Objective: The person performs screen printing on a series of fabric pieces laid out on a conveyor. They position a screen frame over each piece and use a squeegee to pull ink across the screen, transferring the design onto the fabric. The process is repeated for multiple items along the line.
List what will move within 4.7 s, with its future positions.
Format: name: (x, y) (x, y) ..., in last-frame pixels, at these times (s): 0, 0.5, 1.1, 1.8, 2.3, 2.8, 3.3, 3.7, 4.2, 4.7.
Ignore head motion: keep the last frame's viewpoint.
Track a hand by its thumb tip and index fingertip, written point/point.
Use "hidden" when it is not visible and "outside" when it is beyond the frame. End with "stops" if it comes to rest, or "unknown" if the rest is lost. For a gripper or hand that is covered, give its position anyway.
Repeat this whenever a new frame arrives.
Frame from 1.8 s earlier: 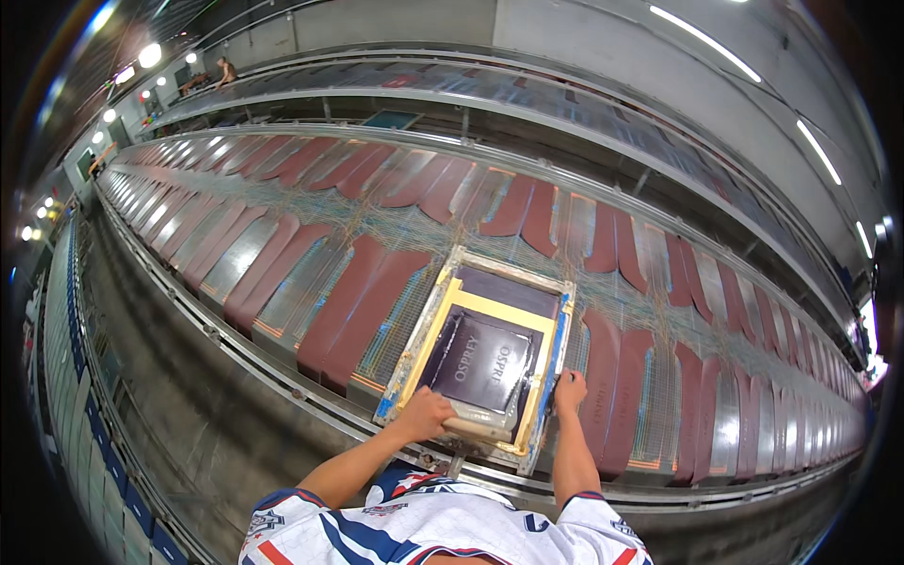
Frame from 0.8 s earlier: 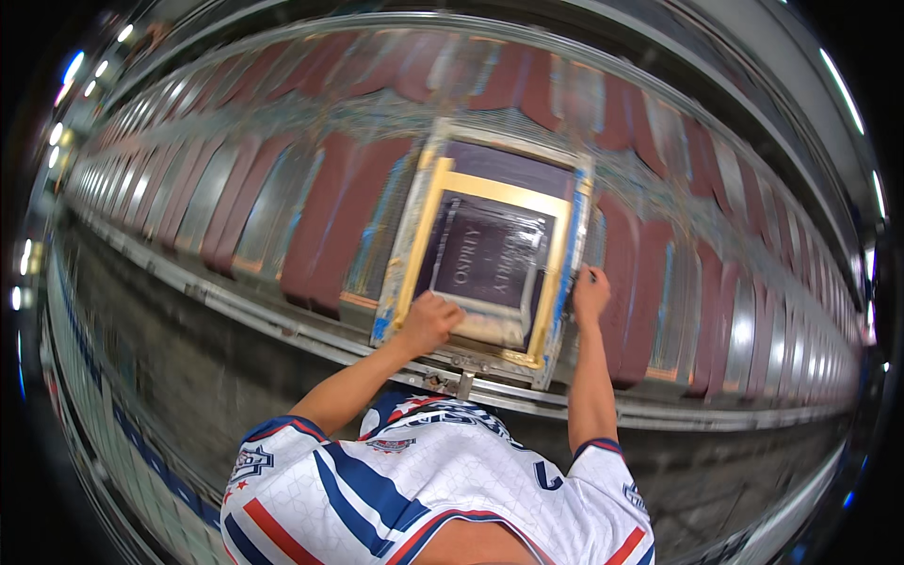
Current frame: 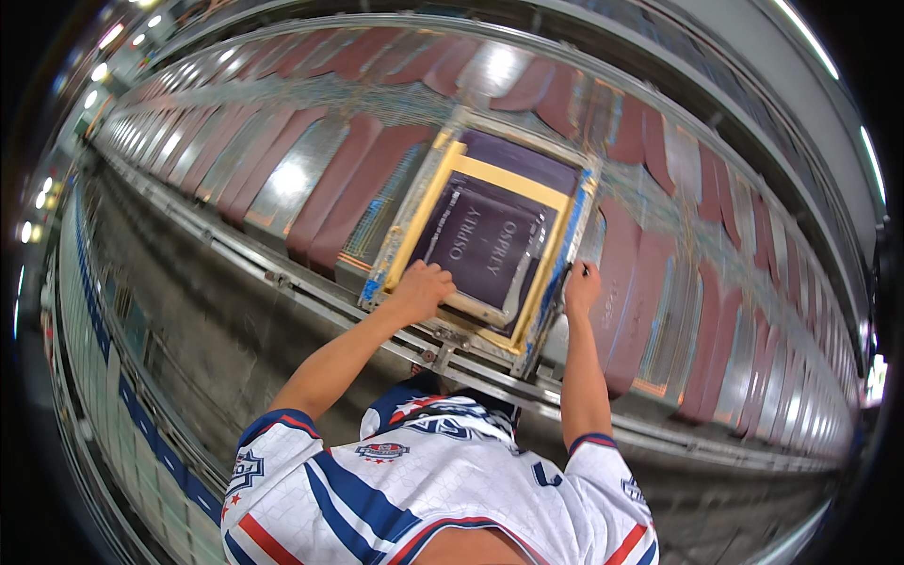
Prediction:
wooden-handled squeegee: (466, 302) (508, 293) (495, 215) (460, 289) (455, 288) (495, 210) (495, 244) (478, 304) (474, 291) (488, 280)
left hand: (433, 299)/(447, 293) (506, 278)/(513, 286) (472, 221)/(475, 207) (435, 284)/(442, 275) (428, 288)/(432, 277) (474, 218)/(473, 203) (473, 249)/(473, 239) (446, 302)/(456, 288) (444, 292)/(451, 280) (456, 278)/(464, 272)
right hand: (578, 261)/(579, 265) (571, 261)/(573, 265) (512, 229)/(525, 220) (474, 304)/(481, 295) (471, 302)/(477, 293) (514, 228)/(523, 220) (515, 263)/(523, 252) (534, 266)/(547, 263) (583, 260)/(584, 273) (590, 260)/(593, 275)

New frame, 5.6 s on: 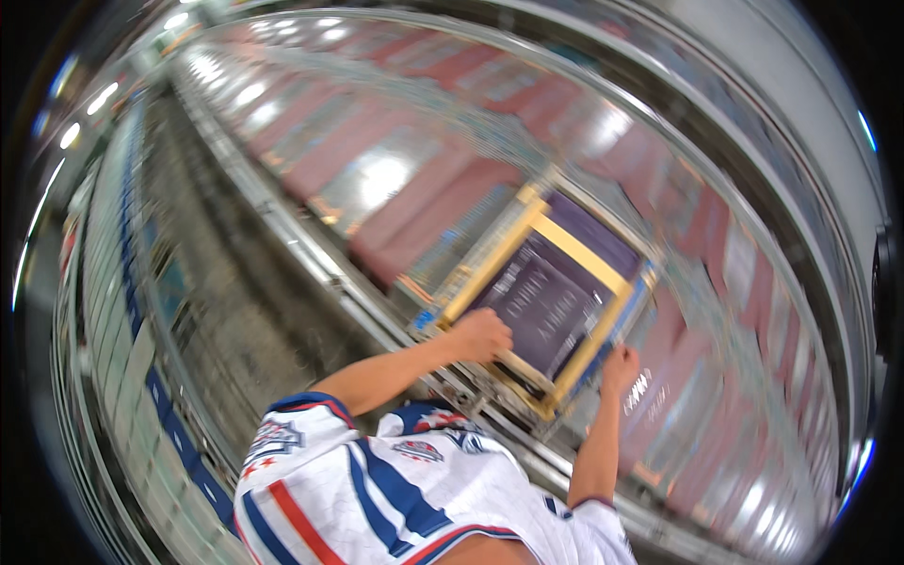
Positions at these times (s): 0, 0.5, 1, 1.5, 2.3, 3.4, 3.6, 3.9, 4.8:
metal screen printing frame: (544, 294) (547, 293) (547, 293) (547, 293) (541, 299) (428, 209) stops
wooden-handled squeegee: (517, 367) (568, 269) (510, 361) (572, 263) (517, 363) (370, 275) (384, 267) (442, 189) (450, 200)
left hand: (494, 357)/(497, 349) (545, 268)/(549, 257) (491, 346)/(499, 339) (553, 266)/(553, 252) (486, 348)/(500, 340) (344, 263)/(357, 257) (358, 254)/(370, 246) (422, 191)/(424, 180) (426, 197)/(430, 187)
right hand: (620, 344)/(618, 350) (584, 279)/(594, 281) (533, 373)/(538, 365) (584, 289)/(591, 281) (611, 346)/(622, 346) (507, 250)/(509, 261) (506, 258)/(510, 268) (460, 197)/(476, 200) (460, 224)/(470, 217)

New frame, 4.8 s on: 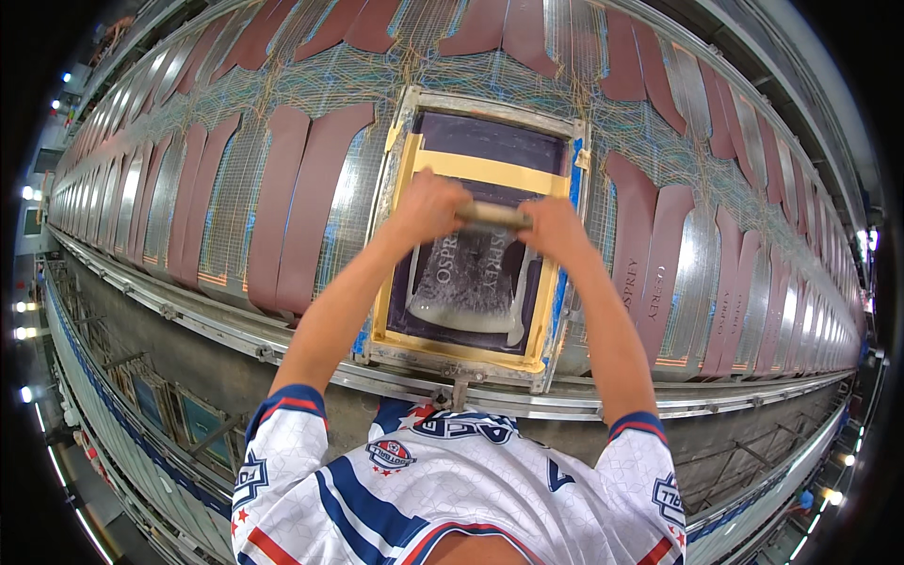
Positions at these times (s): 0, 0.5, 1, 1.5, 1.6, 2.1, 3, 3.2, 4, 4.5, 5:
metal screen printing frame: (475, 237) (475, 237) (469, 240) (470, 230) (473, 231) (367, 209) (353, 218) stops
wooden-handled squeegee: (490, 215) (483, 257) (467, 335) (483, 202) (487, 215) (360, 304) (355, 178) (364, 171) (370, 160) (355, 254) (345, 320)
left hand: (458, 226)/(457, 212) (455, 266)/(449, 254) (429, 340)/(435, 331) (449, 211)/(453, 201) (446, 226)/(452, 216) (328, 311)/(333, 299) (334, 192)/(325, 179) (343, 185)/(340, 169) (347, 179)/(342, 161) (334, 261)/(325, 249) (313, 317)/(316, 306)
right hand: (517, 239)/(522, 223) (508, 276)/(512, 258) (584, 234)/(590, 240) (586, 243)/(586, 253) (590, 243)/(590, 253) (481, 213)/(488, 222) (373, 185)/(393, 172) (380, 189)/(394, 172) (389, 184)/(406, 160) (378, 269)/(383, 251) (468, 210)/(481, 218)

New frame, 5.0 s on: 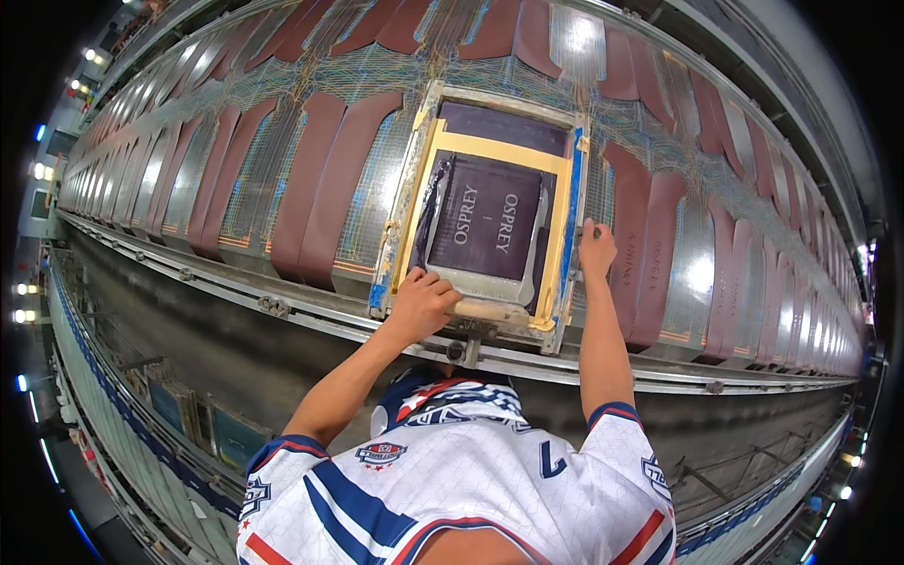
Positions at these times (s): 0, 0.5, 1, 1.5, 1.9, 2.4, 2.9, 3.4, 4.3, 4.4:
metal screen printing frame: (487, 215) (487, 203) (485, 205) (485, 205) (487, 207) (487, 207) (487, 207) (487, 207) (393, 189) (378, 187)
wooden-handled squeegee: (486, 311) (503, 169) (482, 305) (477, 279) (492, 216) (485, 246) (502, 170) (492, 242) (389, 266) (372, 265)
left hand: (445, 307)/(455, 295) (472, 177)/(471, 166) (444, 303)/(458, 291) (454, 286)/(455, 272) (463, 223)/(459, 211) (460, 251)/(461, 237) (477, 184)/(475, 167) (470, 251)/(466, 237) (354, 277)/(362, 257) (340, 276)/(347, 256)
right hand: (587, 217)/(592, 226) (591, 220)/(592, 230) (593, 216)/(593, 226) (581, 214)/(581, 222) (545, 195)/(553, 193) (513, 259)/(515, 244) (523, 193)/(527, 179) (515, 259)/(516, 241) (505, 195)/(510, 200) (492, 192)/(497, 197)

